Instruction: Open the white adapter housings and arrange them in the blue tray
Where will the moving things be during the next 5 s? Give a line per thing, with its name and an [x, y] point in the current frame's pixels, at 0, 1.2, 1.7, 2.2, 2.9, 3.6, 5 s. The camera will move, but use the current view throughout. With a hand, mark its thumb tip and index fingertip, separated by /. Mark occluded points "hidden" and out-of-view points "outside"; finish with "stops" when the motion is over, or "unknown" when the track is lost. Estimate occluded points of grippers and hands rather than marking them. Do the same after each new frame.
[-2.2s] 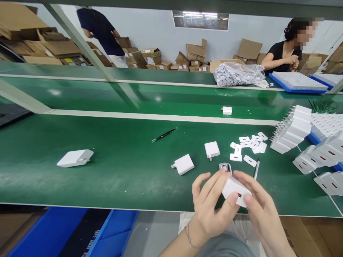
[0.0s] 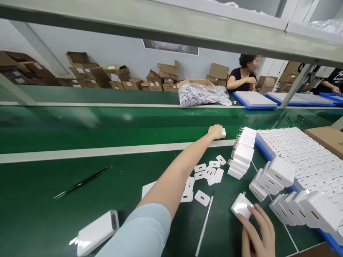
white adapter housing: [242, 207] [234, 226] stops
white adapter housing: [222, 133] hidden outside outside outside [240, 219] [240, 219]
white adapter housing: [150, 239] [150, 239] [150, 239] [150, 239] [150, 239] outside outside
white slotted end cap: hidden hidden hidden hidden hidden [180, 202] outside

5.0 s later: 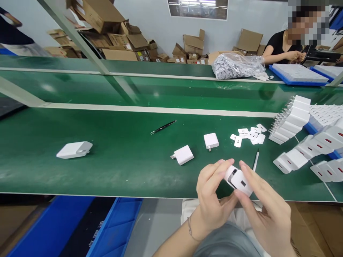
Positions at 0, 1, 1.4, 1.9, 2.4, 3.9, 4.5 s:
white adapter housing: [237, 180] [242, 176] [251, 177] [307, 154] [301, 156] stops
white adapter housing: [211, 141] [211, 141] [211, 141] [211, 141] [214, 137] [244, 174] [245, 169]
white slotted end cap: [242, 183] [241, 192] [251, 192] hidden hidden hidden hidden
white slotted end cap: hidden hidden hidden hidden [237, 140] [245, 176] [244, 184]
left hand: [241, 186]/[229, 171] [240, 195]/[237, 161] [250, 193]/[244, 163] [207, 147]/[224, 140] [222, 137]/[211, 129] [243, 184]/[244, 179] [243, 184]/[242, 154]
right hand: [238, 190]/[242, 168] [243, 193]/[253, 165] [259, 191]/[248, 180] [301, 162]/[304, 153] [236, 142]/[240, 143] [239, 179]/[243, 157] [246, 183]/[249, 163]

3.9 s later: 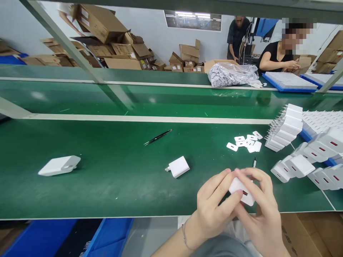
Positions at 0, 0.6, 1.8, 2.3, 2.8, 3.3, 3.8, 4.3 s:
white adapter housing: [242, 191] [242, 186] [317, 160] [302, 161] stops
white adapter housing: [178, 167] [178, 167] [178, 167] [196, 174] [197, 187] [201, 177] [210, 178] [217, 178]
white slotted end cap: [243, 192] [242, 202] hidden hidden hidden hidden hidden hidden
white slotted end cap: hidden hidden hidden hidden [239, 142] [237, 147] [252, 163] [233, 185]
left hand: [241, 200]/[242, 195] [241, 203]/[239, 168] [200, 168]/[192, 154] [203, 179]/[195, 162] [217, 195]/[203, 172] [211, 184]/[208, 163] [222, 188]/[213, 165] [228, 186]/[219, 169]
right hand: [237, 195]/[240, 173] [244, 199]/[246, 178] [308, 166]/[316, 157] [261, 165]/[256, 155] [244, 148]/[234, 145] [237, 151]/[231, 141] [250, 169]/[248, 155] [231, 194]/[230, 170]

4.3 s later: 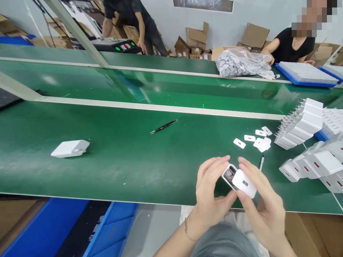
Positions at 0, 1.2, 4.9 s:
white adapter housing: [232, 176] [244, 181] hidden
white adapter housing: [70, 148] [70, 148] [50, 256]
white slotted end cap: [244, 183] [243, 194] hidden
left hand: [237, 183]/[230, 165] [242, 197]/[237, 161] unknown
right hand: [241, 191]/[243, 168] [252, 194]/[248, 171] unknown

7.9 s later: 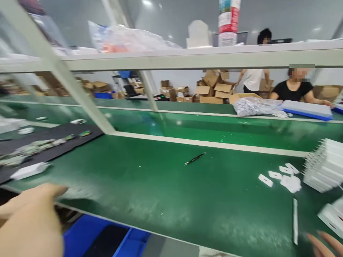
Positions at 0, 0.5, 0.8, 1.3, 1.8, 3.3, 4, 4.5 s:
white adapter housing: hidden outside outside outside outside outside outside [249, 193]

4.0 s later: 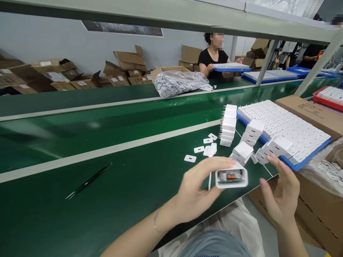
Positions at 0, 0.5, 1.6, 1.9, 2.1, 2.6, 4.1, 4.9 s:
white adapter housing: [232, 178] [145, 199] [192, 180] [197, 182] [196, 181] [209, 192] [205, 184] [207, 177]
white slotted end cap: hidden hidden hidden [250, 160] [251, 161] [250, 174] [203, 185] [205, 179]
left hand: [229, 182]/[235, 170] [151, 183]/[148, 188] [204, 178]/[201, 174] [208, 179]/[206, 176] [208, 180]/[205, 174] [213, 195]/[217, 175] [202, 189]/[203, 174] [201, 175]/[208, 168]
right hand: [261, 178]/[279, 161] [252, 164]/[255, 152] [248, 164]/[248, 165] [246, 159]/[245, 172] [254, 160]/[252, 161] [256, 183]/[251, 168] [213, 187]/[192, 181] [208, 169]/[200, 173]

